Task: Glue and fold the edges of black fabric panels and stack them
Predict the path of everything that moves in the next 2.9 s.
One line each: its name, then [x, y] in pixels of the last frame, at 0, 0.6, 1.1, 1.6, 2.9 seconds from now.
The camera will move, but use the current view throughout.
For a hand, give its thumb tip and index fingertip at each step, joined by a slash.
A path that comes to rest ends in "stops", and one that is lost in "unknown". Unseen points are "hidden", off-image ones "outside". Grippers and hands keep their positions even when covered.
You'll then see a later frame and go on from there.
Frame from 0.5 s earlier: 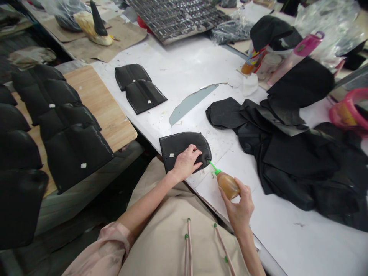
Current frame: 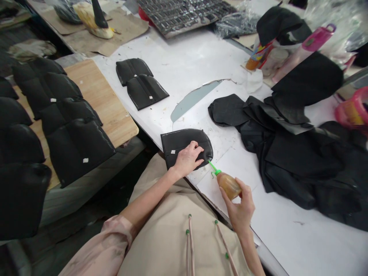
glue bottle with green nozzle: [228, 185] [224, 188] [220, 189] [217, 191] [196, 194]
left hand: [202, 160]/[202, 152] [202, 160]/[202, 152] [202, 160]/[202, 151] [198, 157]/[199, 150] [172, 159]/[168, 165]
right hand: [223, 189]/[235, 179] [219, 192]/[231, 181] [216, 193]/[227, 182] [212, 195]/[224, 183] [193, 198]/[201, 185]

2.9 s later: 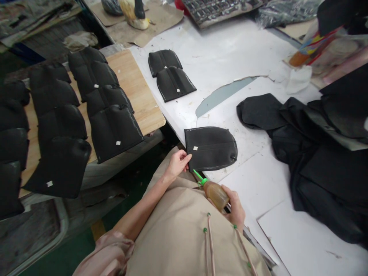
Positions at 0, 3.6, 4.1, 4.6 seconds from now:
glue bottle with green nozzle: [216, 195] hidden [285, 165] [281, 162]
black fabric panel: [210, 149] [202, 50] stops

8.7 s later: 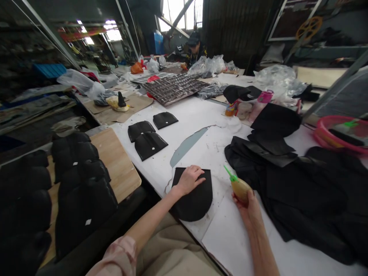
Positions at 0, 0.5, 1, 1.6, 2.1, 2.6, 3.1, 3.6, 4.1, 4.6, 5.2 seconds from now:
glue bottle with green nozzle: [241, 190] [234, 187] [227, 181] [212, 184] [210, 187] [214, 187] [220, 187] [233, 189] [226, 186] [223, 184] [223, 185]
left hand: [205, 179]/[204, 173] [215, 212]/[210, 177] [211, 208]/[209, 184] [200, 216]/[207, 220] [204, 220]/[206, 217] [200, 221]/[204, 223] [194, 226]/[193, 231] [199, 190]/[201, 188] [205, 189]/[204, 174] [204, 189]/[204, 174] unknown
right hand: [249, 189]/[243, 185] [232, 189]/[239, 182] [229, 180]/[231, 176] [215, 180]/[212, 176] [215, 184]/[210, 180] [218, 185]/[214, 181] [227, 185]/[222, 182] [230, 191]/[239, 181] [221, 188]/[231, 176] [218, 186]/[226, 175] [219, 186]/[225, 175]

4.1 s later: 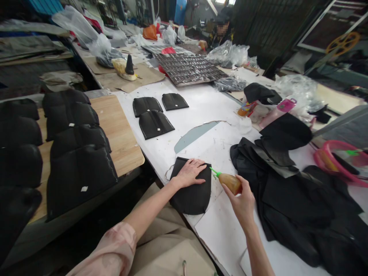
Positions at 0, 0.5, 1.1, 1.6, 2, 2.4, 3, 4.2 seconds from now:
glue bottle with green nozzle: [230, 183] [228, 181] [227, 182] [229, 182] [230, 187] [230, 191] [232, 198] [233, 214]
right hand: [225, 184]/[236, 175] [223, 182]/[232, 173] [223, 183]/[232, 173] [224, 182]/[232, 174] [225, 187]/[233, 178] [226, 192]/[235, 182] [226, 199]/[236, 189] [227, 216]/[238, 205]

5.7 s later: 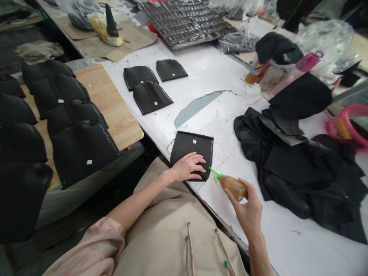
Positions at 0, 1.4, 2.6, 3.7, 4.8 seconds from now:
glue bottle with green nozzle: [232, 187] [232, 192] [240, 191] [256, 186] [245, 194]
left hand: [202, 178]/[205, 174] [201, 175]/[203, 170] [201, 175]/[204, 169] [211, 166]/[209, 159] [219, 164]/[215, 163]
right hand: [227, 190]/[239, 180] [230, 195]/[236, 184] [240, 189]/[239, 183] [265, 190]/[255, 175] [240, 196]/[254, 188]

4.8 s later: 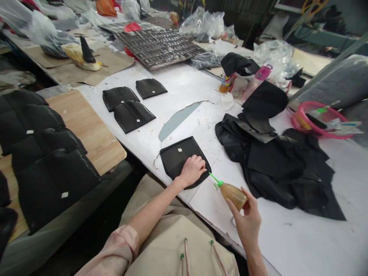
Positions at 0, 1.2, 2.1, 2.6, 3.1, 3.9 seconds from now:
glue bottle with green nozzle: [233, 195] [226, 194] [223, 200] [222, 200] [218, 203] [211, 206]
left hand: [206, 170]/[203, 170] [206, 170]/[202, 170] [196, 180]/[195, 175] [192, 184]/[192, 177] [191, 183]/[193, 177] [187, 183]/[190, 177]
right hand: [229, 199]/[241, 188] [222, 197]/[231, 185] [219, 203]/[228, 190] [218, 205]/[226, 191] [214, 208]/[222, 193] [207, 211]/[215, 196]

